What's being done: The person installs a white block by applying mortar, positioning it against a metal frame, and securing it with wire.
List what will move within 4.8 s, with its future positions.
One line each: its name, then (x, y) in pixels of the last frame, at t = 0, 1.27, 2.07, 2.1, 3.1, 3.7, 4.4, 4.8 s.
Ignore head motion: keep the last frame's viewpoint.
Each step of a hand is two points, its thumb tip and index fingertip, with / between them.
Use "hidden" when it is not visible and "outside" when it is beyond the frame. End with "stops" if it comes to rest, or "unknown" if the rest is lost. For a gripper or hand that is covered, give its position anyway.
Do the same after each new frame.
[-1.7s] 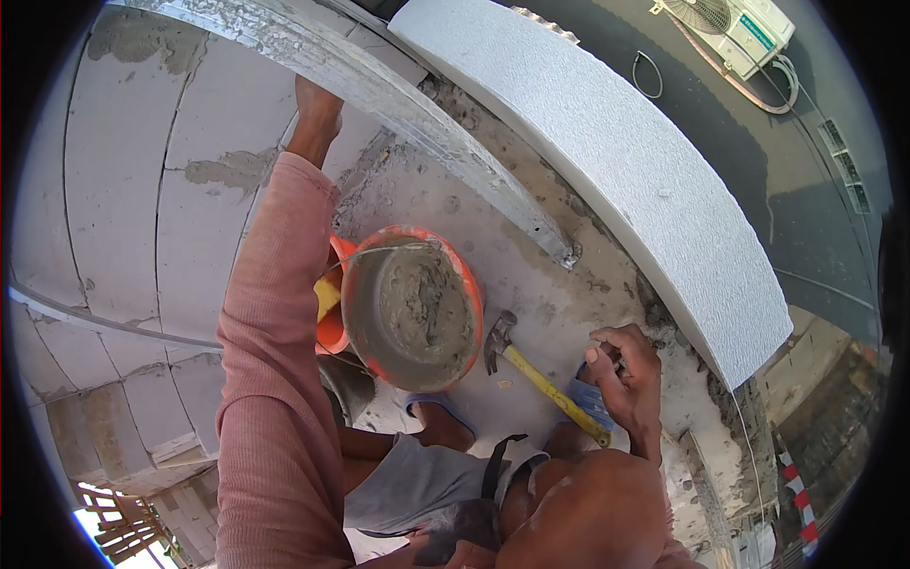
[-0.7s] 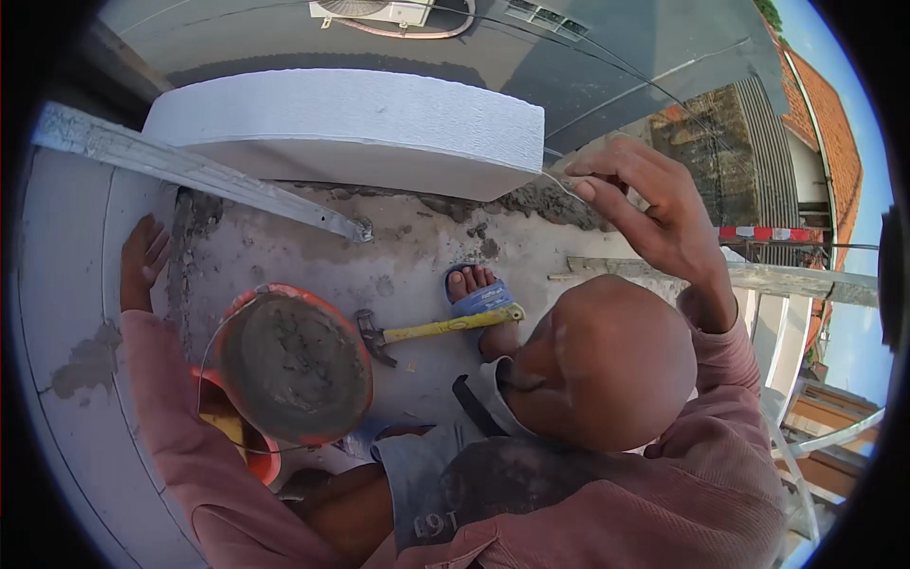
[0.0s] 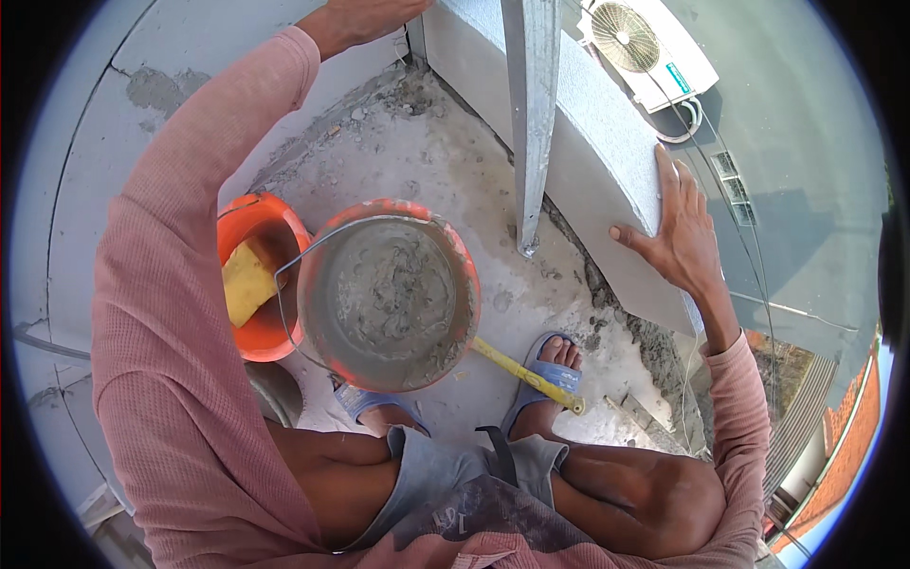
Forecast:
large white block: (590, 164) (581, 151) (582, 156) (582, 156) (588, 142) (564, 136) (574, 168) (556, 183)
left hand: outside outside outside outside (413, 21)/(418, 38) outside outside/(390, 24) (440, 13)/(433, 38)
right hand: (616, 228)/(665, 145) (612, 213)/(657, 143) (610, 209)/(655, 140) (611, 210)/(656, 141) (613, 212)/(660, 145) (604, 215)/(655, 147) (672, 304)/(690, 257) (670, 292)/(690, 264)

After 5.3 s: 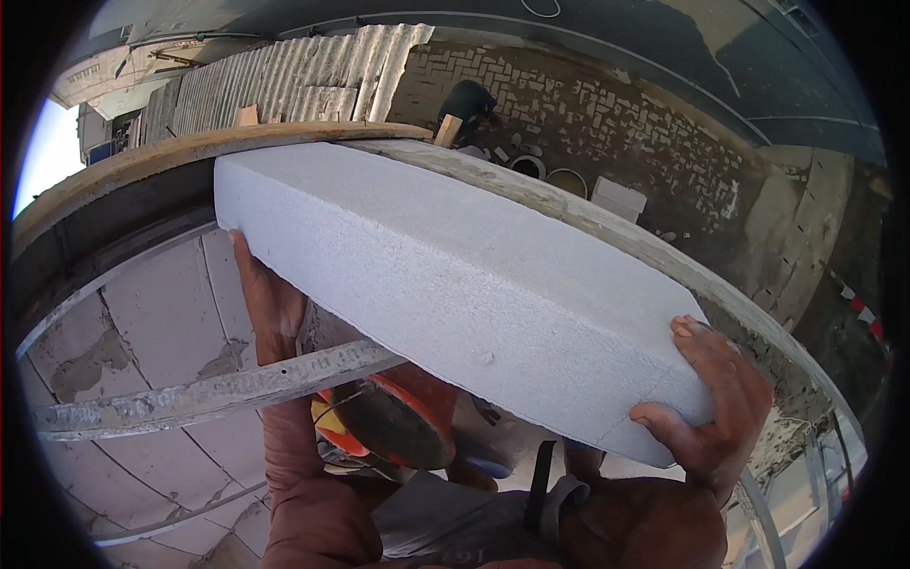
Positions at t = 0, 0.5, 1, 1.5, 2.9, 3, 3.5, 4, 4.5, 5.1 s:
large white block: (448, 284) (443, 284) (449, 280) (430, 246) (422, 253) (410, 275) (438, 285) (417, 284) (434, 279) (448, 282)
left hand: (233, 232)/(269, 209) (233, 233)/(275, 207) (233, 244)/(277, 220) (276, 226)/(301, 201) (226, 215)/(282, 184) (236, 214)/(280, 186) (236, 222)/(271, 197) (238, 221)/(281, 200) (237, 221)/(278, 197) (235, 222)/(272, 197)
right hand: (620, 416)/(682, 338) (621, 412)/(681, 333) (631, 408)/(685, 337) (675, 363)/(696, 309) (730, 371)/(721, 321) (725, 385)/(712, 333) (701, 396)/(688, 358) (719, 387)/(698, 348) (709, 387)/(694, 358) (706, 391)/(691, 361)

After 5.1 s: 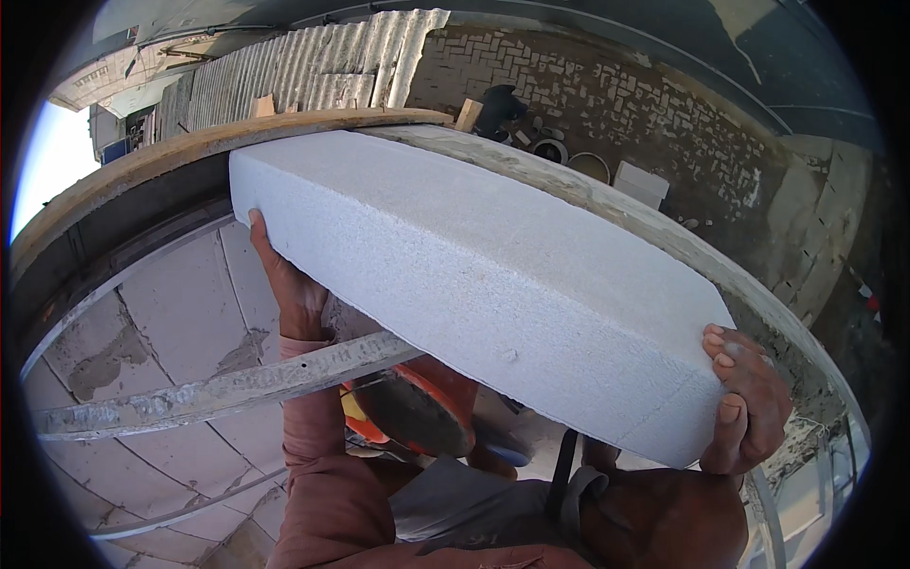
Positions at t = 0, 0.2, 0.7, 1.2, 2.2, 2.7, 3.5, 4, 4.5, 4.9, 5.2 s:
large white block: (476, 277) (474, 279) (472, 291) (537, 214) (326, 457) (337, 388) (353, 325) (374, 328) (374, 299) (397, 294) (393, 272)
claw hammer with yellow handle: (509, 404) (509, 404) (509, 404) (510, 429) (411, 542) (289, 339) (335, 265) (357, 288) (336, 214) (351, 260) (346, 197)
left hand: (254, 214)/(292, 187) (254, 213)/(291, 187) (254, 206)/(299, 175) (287, 227)/(332, 177) (590, 423)/(565, 358) (586, 283)/(483, 230) (615, 276)/(500, 223) (608, 285)/(511, 221) (617, 279)/(518, 218) (632, 286)/(523, 214) (642, 265)/(516, 210)
right hand: (731, 396)/(717, 363) (732, 396)/(720, 363) (747, 397)/(736, 337) (559, 437)/(566, 416) outside/(419, 555) (266, 389)/(256, 375) (309, 300)/(304, 289) (325, 319)/(318, 313) (322, 267)/(317, 247) (328, 297)/(320, 285) (328, 242)/(324, 225)

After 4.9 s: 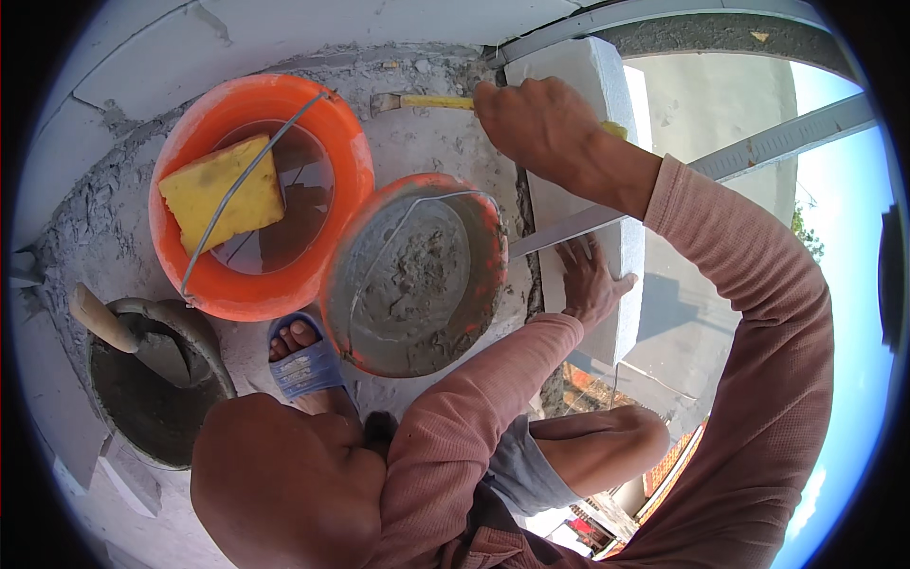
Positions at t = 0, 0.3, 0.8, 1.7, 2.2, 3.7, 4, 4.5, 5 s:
large white block: (586, 202) (576, 188) (589, 188) (580, 193) (613, 174) (591, 219) (591, 219) (591, 219) (588, 226)
claw hammer with yellow handle: (462, 102) (519, 95) (547, 95) (508, 93) (628, 290) (517, 349) stops
left hand: (632, 275)/(583, 226) (625, 274)/(579, 221) (626, 272)/(580, 220) (624, 272)/(578, 219) (604, 266)/(566, 210) (637, 88)/(596, 96) outside outside outside
right hand: (515, 120)/(517, 107) (553, 117)/(550, 105) (560, 113)/(554, 104) (547, 118)/(546, 108) (618, 324)/(612, 352) (450, 324)/(460, 316) (455, 326)/(462, 316) (524, 345)/(527, 344) (545, 325)/(548, 319)

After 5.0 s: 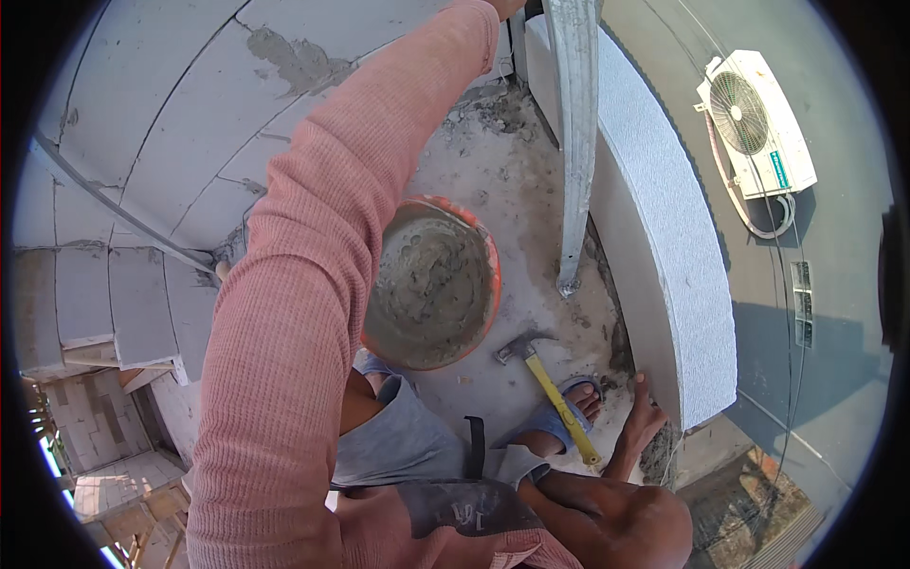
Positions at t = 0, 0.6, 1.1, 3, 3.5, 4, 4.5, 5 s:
large white block: (647, 228) (653, 220) (649, 218) (640, 208) (636, 206) (666, 229) (604, 243) (565, 246)
left hand: outside (508, 6)/(497, 3) (549, 96)/(548, 86) (557, 102)/(544, 96) (551, 91)/(547, 96) (561, 93)/(563, 94) (586, 70)/(571, 88) (562, 65)/(539, 75)
right hand: (639, 371)/(653, 366) (649, 376)/(668, 368) (643, 384)/(663, 376) (632, 404)/(646, 402) (633, 390)/(649, 388) (644, 388)/(663, 382) (601, 386)/(622, 378) (594, 381)/(613, 380)

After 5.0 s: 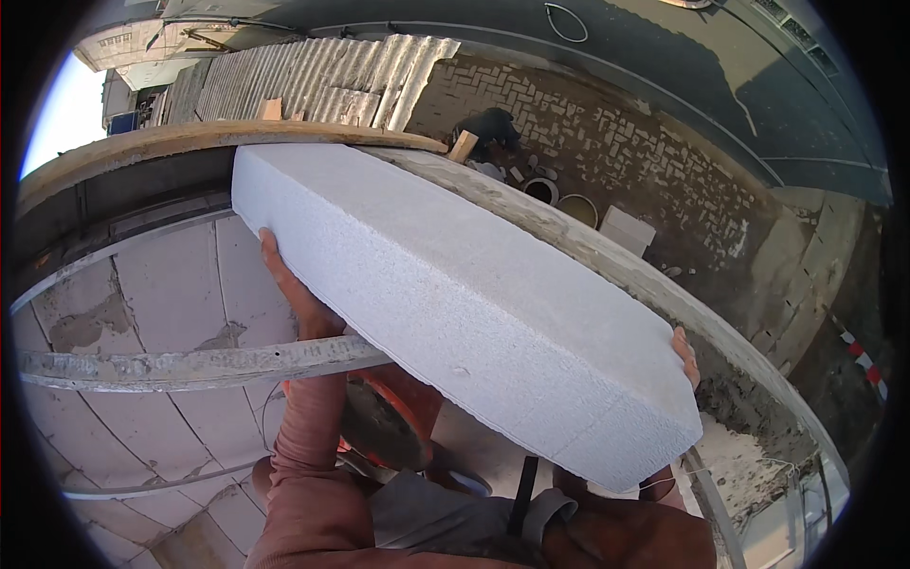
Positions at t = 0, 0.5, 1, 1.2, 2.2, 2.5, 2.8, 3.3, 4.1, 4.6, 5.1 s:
large white block: (462, 299) (483, 244) (444, 260) (451, 248) (443, 255) (437, 290) stops
thin white string: (718, 469) (718, 469) (718, 469) (718, 469) (718, 469) (718, 469) (718, 469) (718, 469) (684, 483) (212, 224) (247, 202)
left hand: (265, 227)/(295, 209) (265, 225)/(324, 191) (314, 291)/(328, 267) (309, 305)/(322, 286) (268, 237)/(286, 226) (276, 234)/(299, 222) (271, 243)/(294, 228) (298, 211)/(307, 206) (286, 200)/(279, 201) (213, 230)/(211, 234) (234, 242)/(242, 235)
right hand: (641, 344)/(663, 327) (641, 367)/(661, 338) (635, 366)/(664, 330) (643, 359)/(675, 323) (652, 371)/(687, 327) (662, 392)/(683, 350) (725, 372)/(736, 338) (642, 437)/(654, 405) (314, 260)/(299, 218) (267, 186)/(253, 153) (260, 143)/(271, 126)

